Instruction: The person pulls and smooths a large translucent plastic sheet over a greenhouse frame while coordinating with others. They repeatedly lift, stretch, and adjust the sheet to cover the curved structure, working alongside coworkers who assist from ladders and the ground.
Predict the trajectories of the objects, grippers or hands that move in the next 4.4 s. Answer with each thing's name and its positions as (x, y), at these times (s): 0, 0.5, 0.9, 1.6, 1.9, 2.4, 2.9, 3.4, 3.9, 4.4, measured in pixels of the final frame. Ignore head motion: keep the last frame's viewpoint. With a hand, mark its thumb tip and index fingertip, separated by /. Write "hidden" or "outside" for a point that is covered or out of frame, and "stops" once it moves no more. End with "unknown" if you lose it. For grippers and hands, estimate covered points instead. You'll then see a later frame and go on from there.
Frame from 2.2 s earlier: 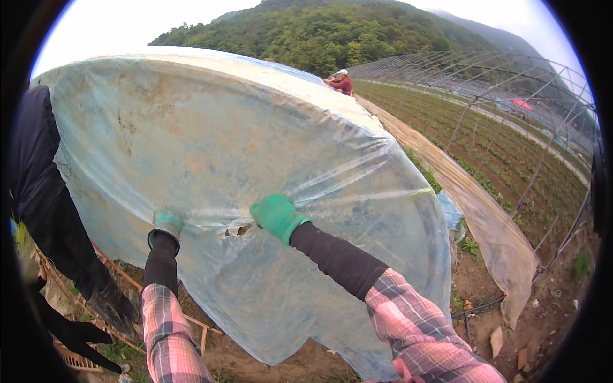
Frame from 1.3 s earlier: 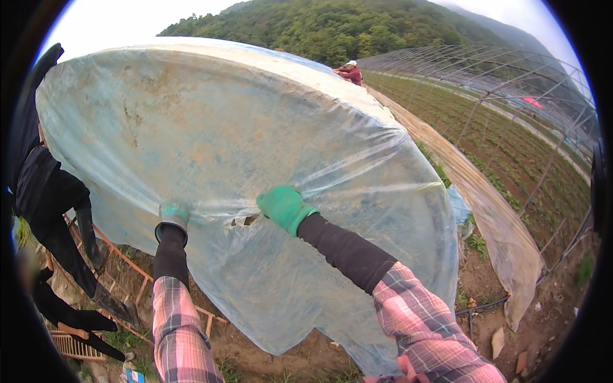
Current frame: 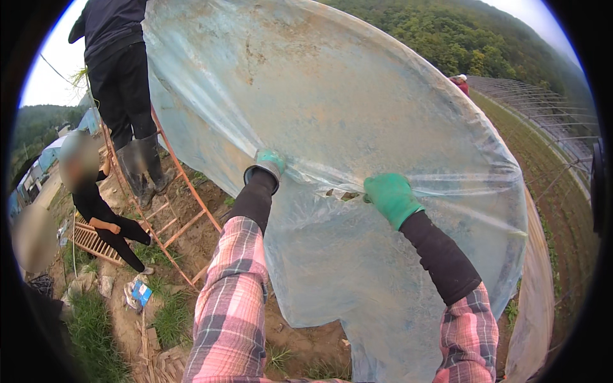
large translucent plastic sheet: (350, 163) (340, 153) (350, 158) (345, 162) stops

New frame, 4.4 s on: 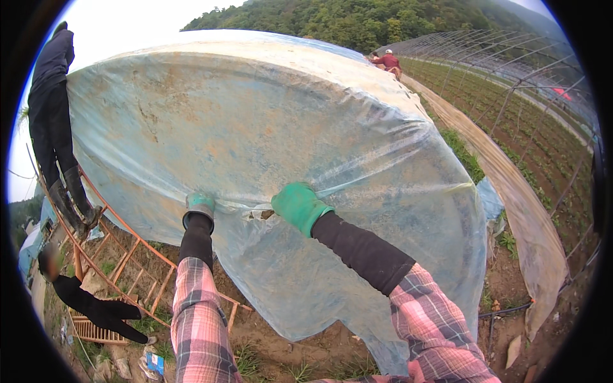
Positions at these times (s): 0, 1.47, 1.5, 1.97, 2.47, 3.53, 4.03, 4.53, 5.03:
large translucent plastic sheet: (265, 181) (267, 180) (261, 179) (257, 178) (262, 176) (264, 175) (263, 176) (253, 181) (249, 211)
left hand: (207, 202)/(206, 199) (211, 206)/(209, 201) (211, 208)/(209, 202) (211, 209)/(209, 206) (213, 210)/(211, 206) (211, 208)/(211, 205) (213, 204)/(212, 201) (205, 208)/(204, 205) (286, 215)/(269, 194)
right hand: (288, 205)/(287, 204) (287, 206)/(290, 203) (286, 206)/(289, 203) (286, 207)/(291, 201) (288, 206)/(293, 201) (288, 207)/(293, 200) (286, 206)/(290, 199) (288, 199)/(283, 195) (299, 192)/(288, 187)

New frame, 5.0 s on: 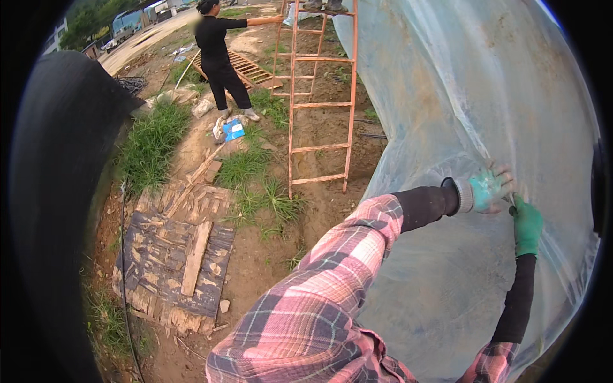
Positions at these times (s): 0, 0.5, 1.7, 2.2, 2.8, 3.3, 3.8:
large translucent plastic sheet: (484, 168) (455, 164) (494, 139) (472, 130) (468, 130) (471, 139) (466, 134)
left hand: (496, 206)/(509, 183) (514, 197)/(512, 196) (499, 204)/(504, 195) (504, 196)/(502, 194) (502, 194)/(502, 191) (500, 200)/(501, 197) (502, 200)/(502, 198)
right hand: (515, 209)/(516, 196) (525, 206)/(527, 193) (509, 211)/(515, 209) (511, 204)/(515, 204) (517, 216)/(525, 210) (521, 222)/(525, 222) (519, 220)/(527, 213)

